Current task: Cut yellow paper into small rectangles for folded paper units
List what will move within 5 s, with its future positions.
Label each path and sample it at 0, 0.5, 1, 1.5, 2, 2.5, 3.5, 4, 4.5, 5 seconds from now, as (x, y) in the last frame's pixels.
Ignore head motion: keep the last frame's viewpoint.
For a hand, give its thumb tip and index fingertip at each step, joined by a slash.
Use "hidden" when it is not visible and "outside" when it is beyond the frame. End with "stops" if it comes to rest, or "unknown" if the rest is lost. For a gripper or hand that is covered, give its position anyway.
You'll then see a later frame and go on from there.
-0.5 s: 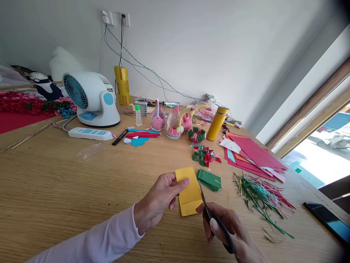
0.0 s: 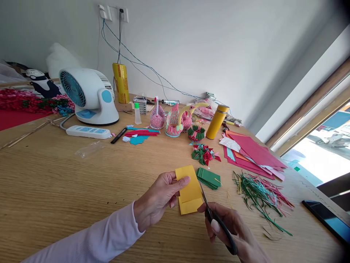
black-handled scissors: (213, 217) (215, 219) (214, 220) (217, 222) (215, 221) (217, 222) (214, 223) (218, 224) (217, 224) (222, 224)
small yellow paper stack: (188, 183) (189, 182) (189, 183) (190, 183) (190, 182) (191, 182) (192, 186) (192, 186) (194, 187) (201, 187)
left hand: (195, 179)/(194, 185) (194, 177)/(194, 185) (192, 177)/(194, 184) (193, 178)/(197, 186) (193, 179)/(198, 178) (193, 179)/(199, 181) (196, 182)/(202, 180) (197, 182)/(203, 186) (199, 184)/(205, 187) (205, 183)/(211, 181)
right hand: (211, 221)/(199, 212) (213, 224)/(204, 212) (211, 226)/(203, 215) (214, 226)/(204, 215) (212, 225)/(201, 217) (214, 228)/(205, 217) (208, 227)/(200, 216) (214, 226)/(204, 217) (213, 230)/(202, 218) (217, 226)/(206, 219)

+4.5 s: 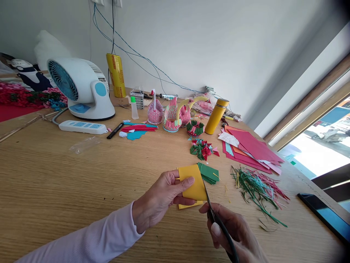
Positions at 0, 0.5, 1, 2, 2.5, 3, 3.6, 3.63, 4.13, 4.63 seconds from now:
black-handled scissors: (215, 218) (220, 218) (224, 219) (230, 219) (234, 218) (249, 211) (253, 206) (253, 205) (239, 220) (234, 201)
small yellow paper stack: (192, 183) (199, 182) (204, 184) (211, 195) (216, 193) (233, 190) (233, 187) (231, 186) (188, 177) (159, 172)
left hand: (197, 179)/(203, 182) (203, 179)/(210, 176) (208, 181)/(215, 179) (216, 190)/(222, 191) (223, 190)/(226, 193) (243, 189)/(242, 193) (244, 186)/(240, 187) (241, 185)/(238, 186) (195, 174)/(194, 178) (164, 171)/(162, 173)
right hand: (210, 224)/(200, 213) (215, 221)/(204, 214) (220, 221)/(208, 214) (219, 220)/(209, 214) (226, 216)/(215, 206) (240, 207)/(229, 204) (245, 202)/(240, 205) (245, 202)/(240, 202) (241, 227)/(235, 219) (241, 205)/(237, 203)

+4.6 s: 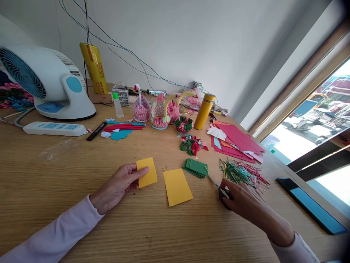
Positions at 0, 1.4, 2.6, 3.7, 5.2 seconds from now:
black-handled scissors: (222, 192) (221, 209) (242, 228) stops
small yellow paper stack: (147, 172) (122, 173) (133, 166) (125, 169) (125, 169)
larger yellow paper stack: (177, 187) (177, 187) (177, 187) (171, 189) (167, 171)
left hand: (151, 171)/(150, 173) (149, 169)/(152, 168) (142, 163)/(142, 157) (170, 192)/(166, 175) (165, 170)/(167, 169)
right hand: (229, 196)/(225, 194) (213, 205)/(206, 192) (171, 167)/(167, 170) (173, 181)/(174, 164) (173, 174)/(168, 165)

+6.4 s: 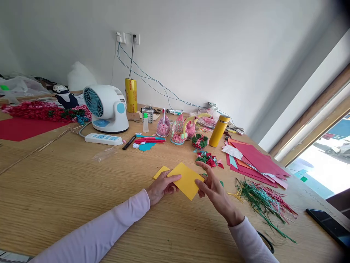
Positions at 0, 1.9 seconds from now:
larger yellow paper stack: (186, 180) (176, 185)
left hand: (183, 175)/(184, 177) (170, 171)/(172, 171)

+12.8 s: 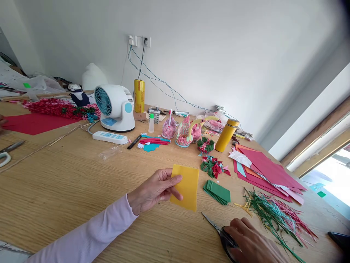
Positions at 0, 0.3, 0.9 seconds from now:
larger yellow paper stack: (184, 187) (191, 189) (191, 190)
left hand: (184, 178)/(185, 183) (188, 177)/(189, 186) (188, 186)/(184, 195)
right hand: (228, 242)/(223, 240) (196, 191)/(196, 200) (196, 188)/(194, 189)

